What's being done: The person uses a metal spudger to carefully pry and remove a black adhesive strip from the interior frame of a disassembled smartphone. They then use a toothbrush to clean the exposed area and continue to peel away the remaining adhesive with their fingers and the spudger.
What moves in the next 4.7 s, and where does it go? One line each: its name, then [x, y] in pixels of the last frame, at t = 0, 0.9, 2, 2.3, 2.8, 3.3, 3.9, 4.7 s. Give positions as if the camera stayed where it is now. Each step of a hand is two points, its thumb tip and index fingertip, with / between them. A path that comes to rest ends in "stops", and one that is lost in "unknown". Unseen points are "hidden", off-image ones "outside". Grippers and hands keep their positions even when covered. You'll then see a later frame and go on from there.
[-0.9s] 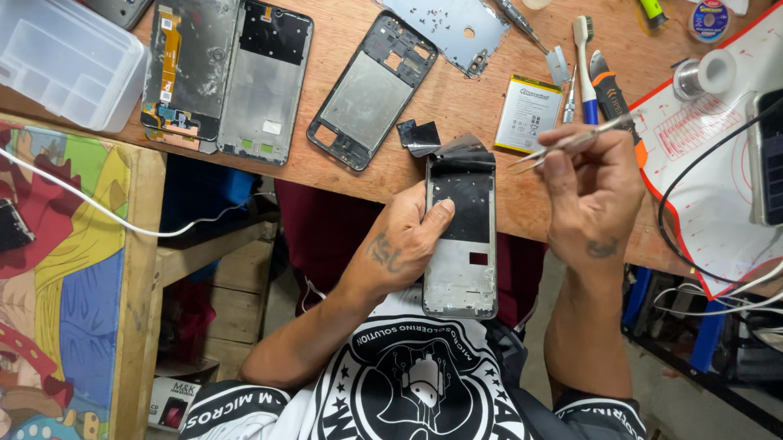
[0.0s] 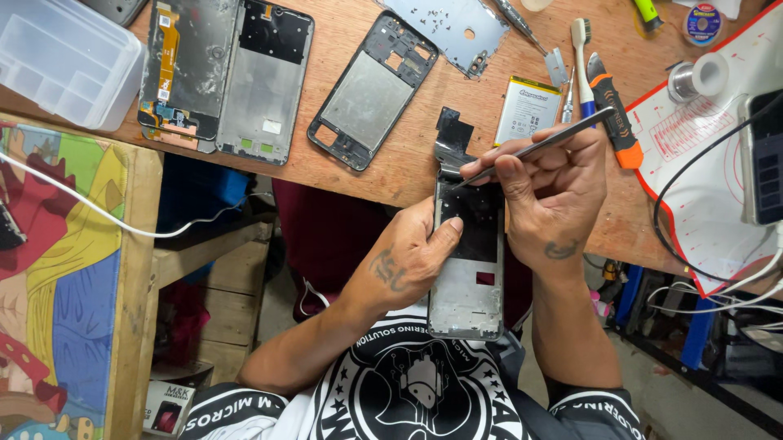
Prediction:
phone frame with black adhesive sheet: [467, 254] [468, 241] [462, 239] [462, 234] [463, 229] [472, 230] [470, 228] [477, 252]
metal tweezers: [540, 145] [565, 184] [579, 130] [572, 114] [555, 125] stops
left hand: [461, 219]/[469, 225] [438, 195]/[466, 211] [439, 193]/[462, 215] [446, 203]/[463, 210] [438, 198]/[464, 194] [478, 235]/[476, 193] [450, 204]/[466, 194] [461, 219]/[468, 233]
right hand: [507, 159]/[540, 146] [546, 188]/[568, 176] [562, 142]/[583, 141] [558, 133]/[580, 124] [472, 200]/[493, 141] [487, 183]/[498, 147] [487, 181]/[501, 148] [469, 186]/[483, 172]

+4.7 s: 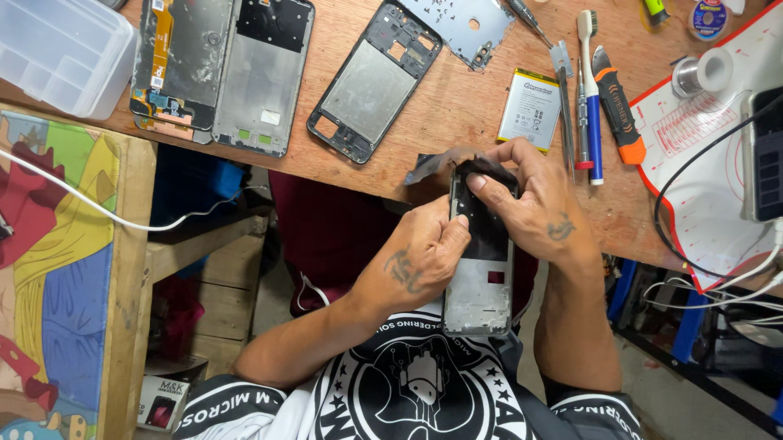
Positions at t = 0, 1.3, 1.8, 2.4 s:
phone frame with black adhesive sheet: [481, 249] [504, 231] [497, 229] [494, 216]
left hand: [467, 216]/[472, 231] [323, 249]/[332, 207] [344, 237]/[356, 192] [346, 207]/[363, 148]
right hand: [474, 182]/[487, 167] [528, 166]/[534, 165] [523, 164]/[529, 164] [521, 154]/[527, 155]

